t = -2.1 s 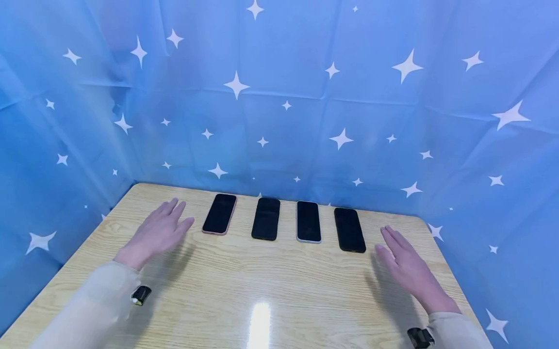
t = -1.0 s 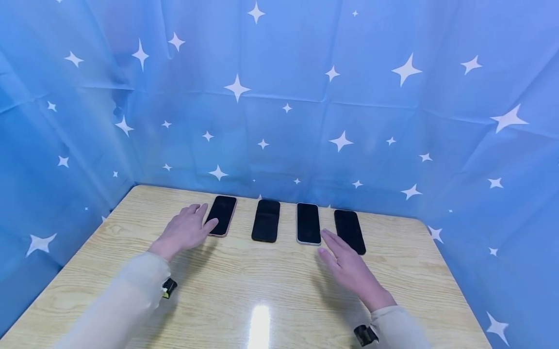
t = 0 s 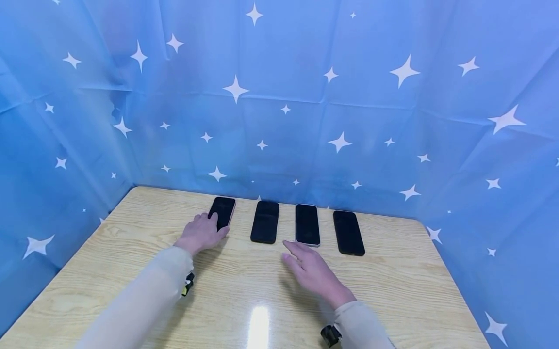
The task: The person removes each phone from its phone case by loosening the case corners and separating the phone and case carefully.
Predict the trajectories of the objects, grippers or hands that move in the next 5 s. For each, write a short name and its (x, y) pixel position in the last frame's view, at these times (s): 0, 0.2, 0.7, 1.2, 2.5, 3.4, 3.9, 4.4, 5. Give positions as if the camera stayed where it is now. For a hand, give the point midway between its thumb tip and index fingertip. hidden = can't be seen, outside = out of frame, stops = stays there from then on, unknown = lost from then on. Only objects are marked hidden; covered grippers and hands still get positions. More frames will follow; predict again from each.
pink phone case: (222, 212) (222, 212) (223, 211) (225, 213) (235, 219) (276, 234) (285, 235) (287, 243) (287, 246)
black smartphone with silver edge: (222, 211) (222, 211) (223, 210) (225, 212) (235, 218) (276, 233) (285, 235) (287, 242) (287, 246)
left hand: (227, 220) (228, 223) (228, 222) (227, 226) (232, 232) (269, 248) (281, 247) (280, 257) (278, 269)
right hand: (291, 248) (288, 249) (287, 250) (286, 252) (293, 252) (291, 240) (300, 242) (306, 243) (307, 245)

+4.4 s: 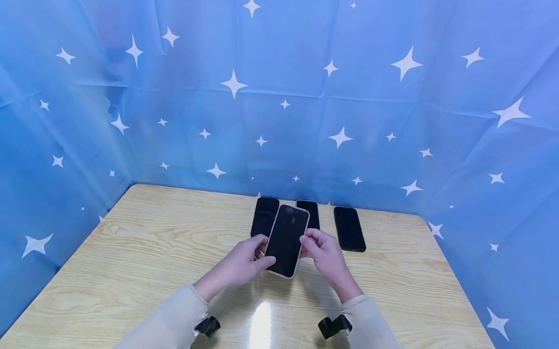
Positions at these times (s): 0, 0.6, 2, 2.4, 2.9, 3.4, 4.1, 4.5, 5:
pink phone case: (286, 241) (287, 244) (286, 251) (285, 251) (283, 247) (281, 238) (278, 231) stops
black smartphone with silver edge: (286, 240) (287, 244) (286, 251) (285, 251) (283, 247) (281, 238) (278, 231) stops
left hand: (281, 255) (279, 266) (271, 271) (275, 267) (275, 264) (273, 259) (269, 253) (271, 248) (273, 248)
right hand: (307, 240) (307, 242) (314, 230) (312, 226) (309, 222) (303, 225) (297, 249) (295, 256) (295, 254)

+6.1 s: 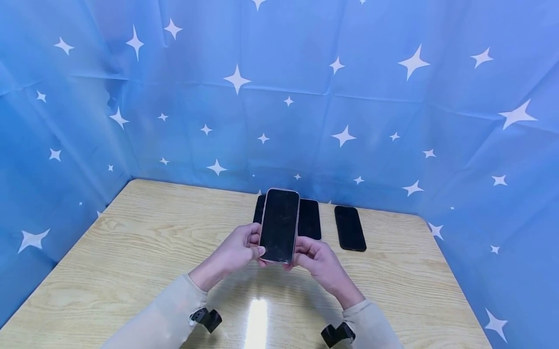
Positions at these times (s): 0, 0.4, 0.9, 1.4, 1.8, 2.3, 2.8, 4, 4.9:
pink phone case: (279, 226) (277, 226) (280, 230) (280, 232) (277, 231) (268, 230) (264, 226) (245, 219) (229, 214)
black smartphone with silver edge: (279, 226) (277, 226) (281, 230) (281, 232) (280, 232) (282, 231) (286, 231) (302, 235) (323, 243)
left hand: (274, 245) (272, 245) (273, 251) (275, 252) (273, 253) (271, 249) (265, 246) (241, 235) (224, 225)
right hand: (294, 249) (297, 251) (300, 260) (297, 258) (298, 258) (300, 256) (304, 255) (320, 257) (342, 262)

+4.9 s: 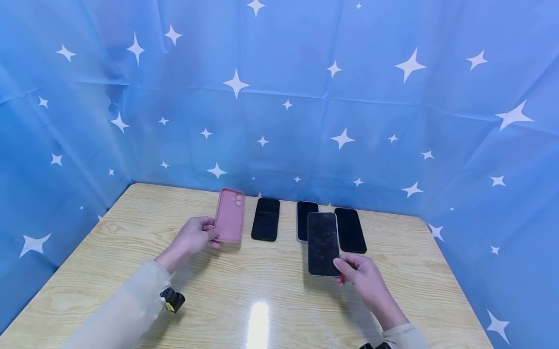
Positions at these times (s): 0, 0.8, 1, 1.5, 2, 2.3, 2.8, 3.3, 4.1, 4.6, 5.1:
black smartphone with silver edge: (323, 244) (347, 254) (351, 258) (361, 272) (363, 281) stops
left hand: (224, 228) (215, 225) (214, 225) (212, 223) (212, 223) (212, 223) (212, 224) (212, 228) (212, 227) (223, 220) (239, 220)
right hand: (342, 264) (364, 275) (369, 279) (379, 294) (383, 303) (383, 305) (385, 307) (385, 308) (384, 291) (371, 274) (355, 271)

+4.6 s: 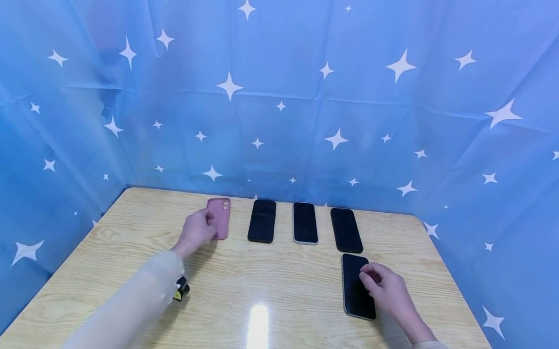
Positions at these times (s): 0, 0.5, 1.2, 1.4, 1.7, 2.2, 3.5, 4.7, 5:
smartphone in black case: (262, 221) (262, 221) (262, 221) (262, 221) (262, 221) (262, 222) (262, 223) (271, 232) (281, 236)
left hand: (219, 222) (235, 222) (251, 227) (253, 230) (253, 230) (252, 230) (255, 231) (262, 243) (268, 247)
right hand: (367, 273) (351, 271) (330, 268) (326, 269) (318, 270) (307, 269) (299, 258) (304, 239) (308, 225)

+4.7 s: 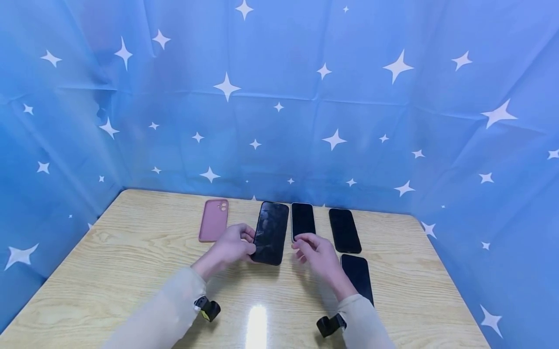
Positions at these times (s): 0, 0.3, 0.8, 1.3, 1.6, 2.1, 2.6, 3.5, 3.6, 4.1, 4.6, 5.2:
smartphone in black case: (270, 233) (279, 237) (284, 240) (283, 242) (283, 244) (283, 248) (283, 247) (283, 243) (282, 241) (279, 234) (276, 229) (277, 229)
left hand: (261, 245) (266, 248) (271, 253) (281, 259) (279, 261) (278, 262) (278, 262) (279, 257) (280, 255) (278, 247) stops
right hand: (303, 240) (306, 226) (309, 225) (307, 226) (306, 224) (310, 225) (310, 222) (309, 218) (309, 217) (302, 230) (297, 253) (296, 259)

